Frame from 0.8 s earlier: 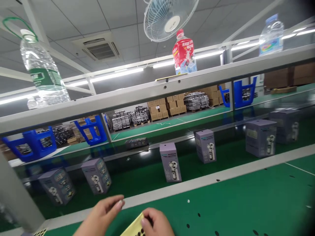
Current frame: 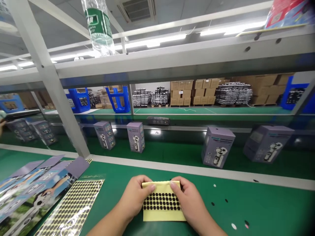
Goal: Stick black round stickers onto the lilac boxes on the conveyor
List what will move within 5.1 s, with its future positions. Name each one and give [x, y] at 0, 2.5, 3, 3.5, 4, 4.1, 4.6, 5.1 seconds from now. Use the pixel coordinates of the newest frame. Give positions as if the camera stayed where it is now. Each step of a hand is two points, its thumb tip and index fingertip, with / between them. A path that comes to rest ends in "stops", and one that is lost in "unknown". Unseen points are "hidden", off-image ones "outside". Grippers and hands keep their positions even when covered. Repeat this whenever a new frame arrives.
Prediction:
yellow sheet of black round stickers: [162, 201] [162, 201] [162, 201] [162, 201] [162, 201] [162, 201] [165, 205] [171, 201]

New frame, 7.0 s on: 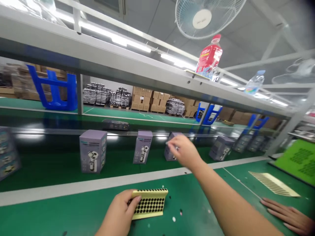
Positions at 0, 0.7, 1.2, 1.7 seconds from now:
right hand: [169, 144]/[167, 145] [172, 155]/[171, 155] [146, 178]/[147, 181] [166, 134]/[168, 135]

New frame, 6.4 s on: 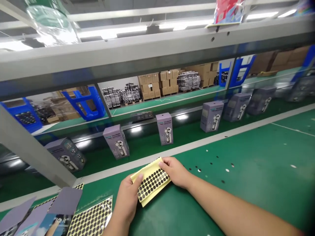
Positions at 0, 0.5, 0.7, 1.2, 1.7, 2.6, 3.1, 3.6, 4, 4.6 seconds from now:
yellow sheet of black round stickers: [152, 182] [154, 189] [155, 188] [152, 183] [155, 185] [154, 184] [154, 178] [154, 175] stops
left hand: [143, 173]/[146, 171] [147, 174]/[147, 174] [148, 175]/[148, 174] [145, 173]/[144, 171] [149, 175]/[149, 172] [139, 172]/[139, 174] [152, 115]/[151, 118] [161, 120]/[163, 116] [167, 120]/[169, 115] [148, 165]/[150, 166]

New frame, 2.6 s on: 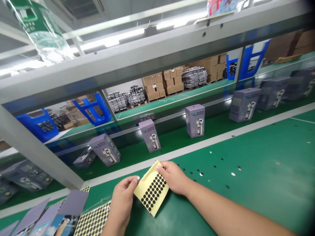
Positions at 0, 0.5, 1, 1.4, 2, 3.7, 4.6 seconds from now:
yellow sheet of black round stickers: [153, 189] [153, 183] [153, 180] [152, 181] [152, 180] [152, 177] [152, 181]
lilac product box: [85, 159] [85, 159] [85, 159] [85, 159] [85, 159] [124, 135] [149, 133]
left hand: [137, 177]/[138, 178] [148, 119]/[148, 121] [158, 123]/[161, 118] [165, 123]/[167, 118] [145, 170]/[148, 171] [125, 144]/[120, 144] [148, 168]/[149, 174]
right hand: [156, 168]/[156, 175] [157, 166]/[155, 174] [157, 166]/[155, 172] [157, 165]/[155, 172] [158, 162]/[155, 168] stops

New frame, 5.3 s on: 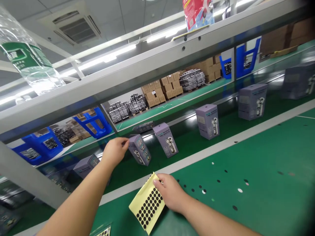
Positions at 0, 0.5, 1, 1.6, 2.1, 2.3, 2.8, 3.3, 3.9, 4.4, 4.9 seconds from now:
lilac product box: [59, 182] [59, 182] [59, 182] [59, 182] [59, 182] [59, 182] [59, 182] [59, 182] [110, 159] [133, 147] [133, 147]
lilac product box: hidden hidden hidden hidden hidden hidden [73, 184] [73, 184] hidden hidden [99, 167]
left hand: [130, 143]/[131, 144] [136, 155]/[137, 151] [145, 185]/[146, 195] [105, 150]/[105, 152] [140, 177]/[141, 177] [146, 181]/[145, 194] [131, 176]/[131, 182] [86, 161]/[84, 163] [115, 150]/[106, 146] unknown

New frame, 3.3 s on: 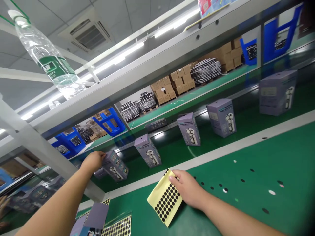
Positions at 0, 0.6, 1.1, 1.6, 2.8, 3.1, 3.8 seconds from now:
lilac product box: [115, 165] [130, 154] [149, 142] stops
lilac product box: [100, 173] hidden hidden [117, 161] [145, 149] stops
left hand: [106, 155]/[105, 157] [131, 146]/[122, 142] unknown

